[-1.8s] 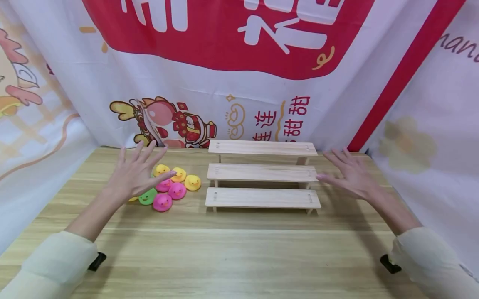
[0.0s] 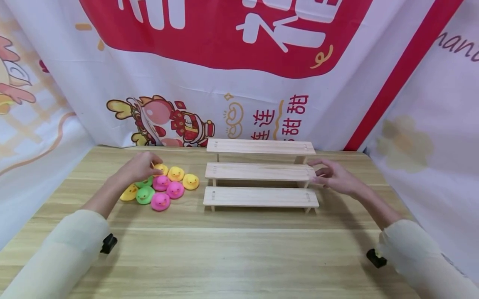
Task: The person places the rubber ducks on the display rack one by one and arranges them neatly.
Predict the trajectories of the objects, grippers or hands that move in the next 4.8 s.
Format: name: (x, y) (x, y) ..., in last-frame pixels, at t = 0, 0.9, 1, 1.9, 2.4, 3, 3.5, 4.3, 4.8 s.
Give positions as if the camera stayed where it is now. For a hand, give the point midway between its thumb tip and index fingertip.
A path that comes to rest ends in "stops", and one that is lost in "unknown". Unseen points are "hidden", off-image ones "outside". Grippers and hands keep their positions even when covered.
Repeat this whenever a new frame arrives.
yellow rubber duck: (160, 170) (163, 166) (164, 166) (175, 159) (182, 159) (190, 154) (194, 147) (213, 143) (225, 144)
left hand: (160, 168) (163, 164) (164, 163) (172, 158) (180, 157) (187, 152) (191, 143) (210, 140) (223, 140)

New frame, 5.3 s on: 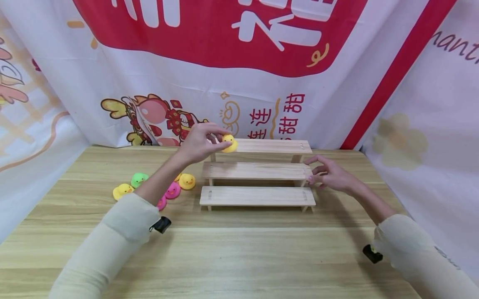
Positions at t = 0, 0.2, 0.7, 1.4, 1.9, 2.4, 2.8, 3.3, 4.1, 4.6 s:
yellow rubber duck: (229, 144) (232, 144) (246, 144) (264, 144) (276, 145) (285, 144) (291, 142) stops
left hand: (228, 140) (231, 140) (245, 141) (264, 141) (277, 140) (287, 140) (292, 138) (294, 138) (295, 139) (289, 138)

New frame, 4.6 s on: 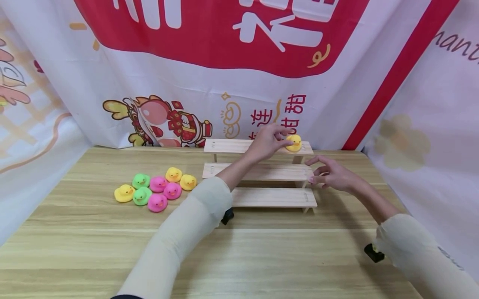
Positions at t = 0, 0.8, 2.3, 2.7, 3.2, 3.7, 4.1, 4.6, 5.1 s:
left hand: (290, 138) (264, 145) (208, 149) (186, 154) (167, 165) (161, 174) (162, 183) (162, 183) (159, 177)

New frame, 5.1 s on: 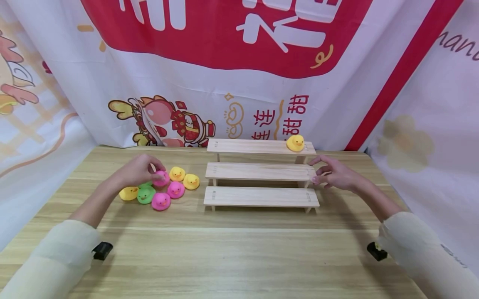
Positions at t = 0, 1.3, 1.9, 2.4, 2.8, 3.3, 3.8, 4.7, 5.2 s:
pink rubber duck: (161, 179) (169, 168) (178, 164) (186, 158) (192, 152) (198, 144) (205, 143) (224, 141) (233, 142)
left hand: (163, 177) (169, 167) (177, 161) (186, 155) (190, 148) (196, 142) (204, 142) (222, 141) (231, 141)

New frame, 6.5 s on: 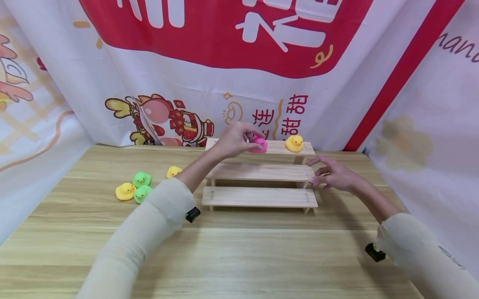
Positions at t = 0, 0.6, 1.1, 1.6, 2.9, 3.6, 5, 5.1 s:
left hand: (259, 143) (264, 141) (265, 141) (266, 141) (221, 143) (192, 152) (175, 172) (175, 173)

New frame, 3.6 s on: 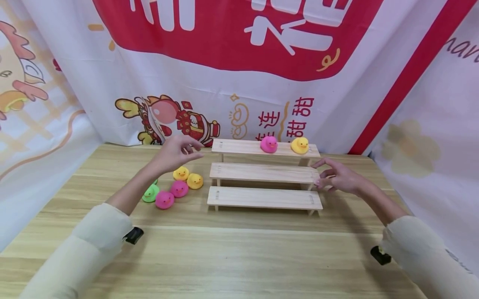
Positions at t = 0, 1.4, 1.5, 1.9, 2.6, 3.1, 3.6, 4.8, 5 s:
yellow rubber duck: (181, 174) (182, 174) (182, 174) (182, 174) (182, 169) (185, 160) (189, 151) (199, 145) (202, 143)
left hand: (199, 153) (182, 172) (182, 172) (183, 172) (183, 167) (184, 157) (188, 150) (196, 143) (199, 141)

